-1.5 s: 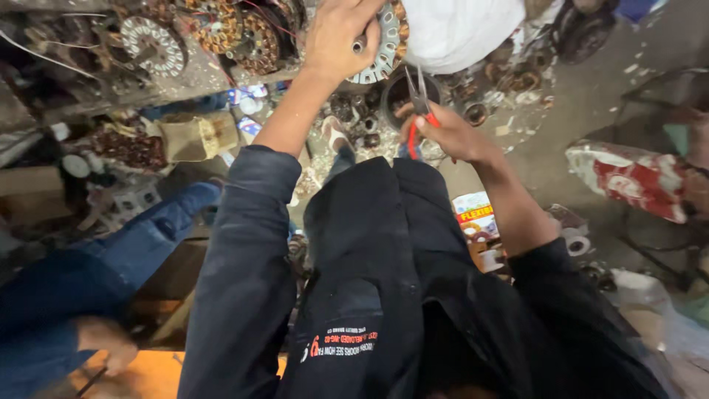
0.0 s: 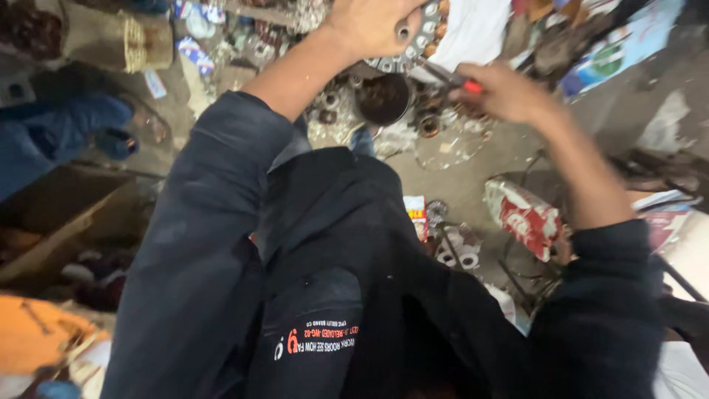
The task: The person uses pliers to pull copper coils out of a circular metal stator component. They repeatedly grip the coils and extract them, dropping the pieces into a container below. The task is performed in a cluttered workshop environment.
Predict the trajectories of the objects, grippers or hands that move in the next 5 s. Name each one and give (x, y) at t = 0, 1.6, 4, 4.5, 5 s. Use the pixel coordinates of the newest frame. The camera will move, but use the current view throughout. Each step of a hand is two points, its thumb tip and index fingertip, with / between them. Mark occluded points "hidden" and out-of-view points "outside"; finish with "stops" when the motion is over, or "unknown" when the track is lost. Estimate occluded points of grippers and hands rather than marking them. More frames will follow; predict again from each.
red-handled needle-nose pliers: (456, 80) (467, 78) (440, 122) (431, 115) (430, 107)
right hand: (456, 100)/(462, 94) (489, 103)/(476, 70) (435, 131)/(446, 107) (431, 132)/(438, 118) (426, 128)/(440, 109)

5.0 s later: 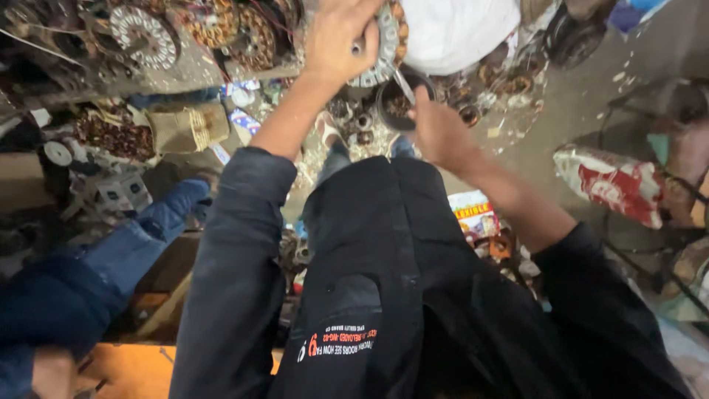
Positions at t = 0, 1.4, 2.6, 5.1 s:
red-handled needle-nose pliers: (410, 96) (407, 91) (411, 116) (391, 122)
left hand: (371, 19)/outside (366, 25)/outside (368, 38)/(383, 2) unknown
right hand: (413, 118)/(420, 95) (402, 106)/(415, 103) (409, 134)/(410, 110) (395, 140)/(384, 132)

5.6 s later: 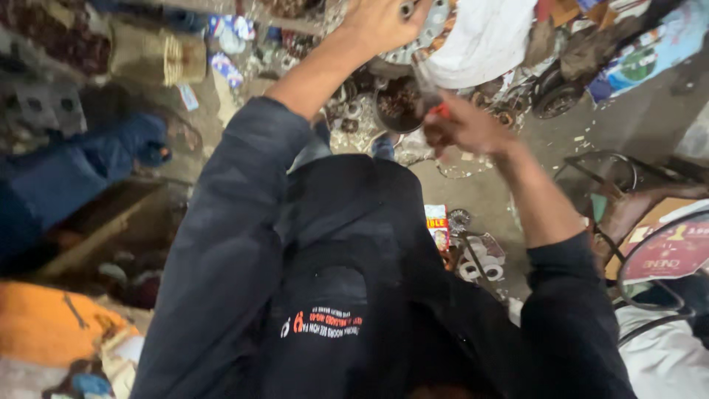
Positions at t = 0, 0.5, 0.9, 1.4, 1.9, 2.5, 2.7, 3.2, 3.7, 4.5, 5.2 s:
red-handled needle-nose pliers: (433, 101) (438, 80) (430, 106) (431, 112) (431, 104) (433, 109) (436, 105) (432, 108) (435, 103) (427, 95) (439, 97)
round metal stator with copper coils: hidden (416, 6) (410, 11) (415, 20) (417, 19) (415, 20) (416, 18) (426, 23) (425, 17) (424, 7) (418, 14)
right hand: (424, 118)/(420, 117) (430, 102)/(427, 94) (423, 121)/(422, 108) (424, 118)/(415, 113) (426, 109)/(417, 117) (424, 117)/(416, 115) (427, 114)/(419, 119) (423, 111)/(421, 125) (423, 110)/(413, 110) (420, 107)/(419, 117) (427, 108)/(428, 115)

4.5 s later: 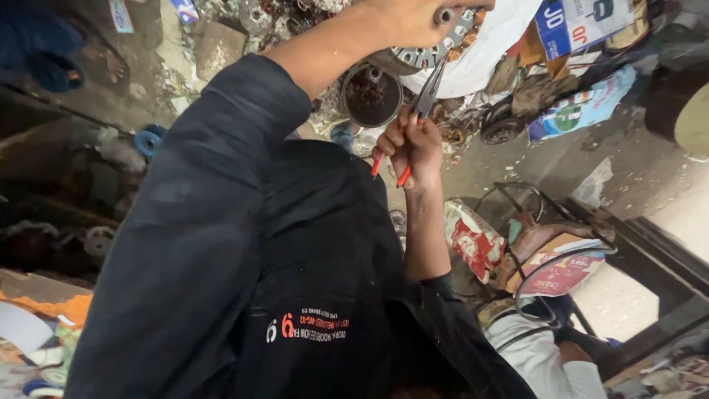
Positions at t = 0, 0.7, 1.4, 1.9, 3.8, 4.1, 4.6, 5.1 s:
red-handled needle-nose pliers: (420, 111) (426, 115) (415, 147) (438, 145) (434, 103) (419, 117) (420, 95) (453, 90)
round metal stator with copper coils: (435, 23) (430, 28) (419, 26) (433, 27) (432, 38) (416, 46) (423, 42) (430, 29)
left hand: (448, 22)/(476, 5) (444, 23)/(477, 10) (440, 10)/(470, 3) (460, 10)/outside (446, 26)/(465, 11) (433, 24)/(465, 8) (441, 18)/outside (442, 16)/(477, 0)
right hand: (411, 120)/(405, 129) (412, 122)/(411, 129) (407, 153)/(405, 143) (433, 153)/(445, 134) (434, 122)/(438, 115) (419, 119)/(422, 119) (422, 86)/(424, 80) (462, 109)/(466, 103)

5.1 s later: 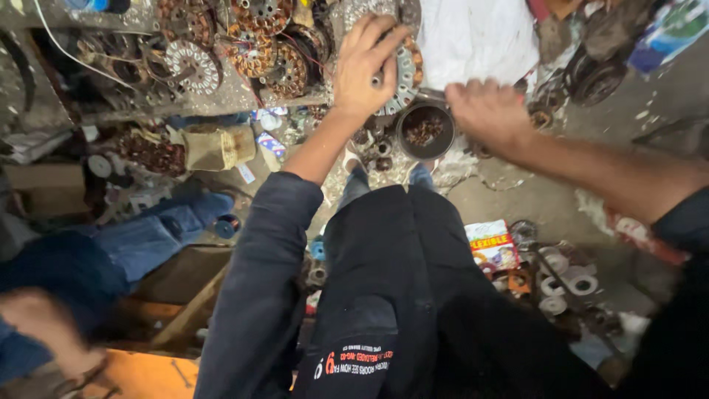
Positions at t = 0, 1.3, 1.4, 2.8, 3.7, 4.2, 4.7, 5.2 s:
red-handled needle-nose pliers: (445, 98) (444, 107) (446, 104) (446, 106) (433, 121) (461, 161) (487, 197) (464, 171)
round metal stator with copper coils: (381, 75) (384, 72) (387, 63) (390, 84) (396, 111) (399, 91) (402, 72) (400, 92)
left hand: (385, 60)/(401, 32) (391, 56)/(409, 26) (391, 55)/(408, 23) (393, 69)/(402, 47) (400, 74)/(412, 47) unknown
right hand: (464, 107)/(465, 99) (444, 127)/(460, 125) (457, 128)/(463, 125) (443, 124)/(455, 110) (425, 118)/(432, 114) (455, 193)/(457, 187) (475, 205)/(473, 201) (466, 187)/(456, 184)

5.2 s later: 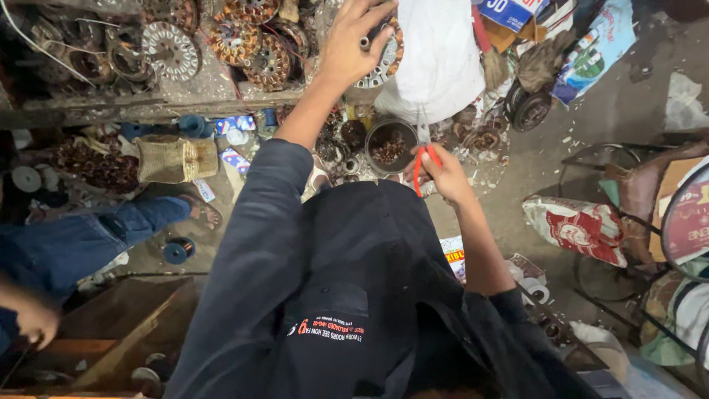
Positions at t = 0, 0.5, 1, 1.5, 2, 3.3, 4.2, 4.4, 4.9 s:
red-handled needle-nose pliers: (423, 142) (405, 120) (410, 120) (413, 116) (415, 112) (415, 103) (416, 105) (412, 106) (414, 97)
round metal stator with copper coils: (367, 49) (363, 56) (366, 57) (368, 64) (363, 66) (368, 57) (370, 58) (367, 63) (363, 58)
left hand: (387, 30)/(392, 3) (379, 32)/(384, 14) (375, 35)/(382, 18) (377, 44)/(389, 25) (366, 40)/(384, 15) (370, 41)/(387, 17) (371, 44)/(386, 19) (371, 50)/(383, 18) (362, 46)/(377, 14)
right hand: (426, 156)/(417, 156) (408, 133)/(398, 137) (415, 133)/(405, 139) (416, 128)/(405, 135) (420, 119)/(420, 113) (412, 114)/(416, 125) (414, 117)/(405, 121) (413, 113)/(415, 126) (423, 99)/(429, 118)

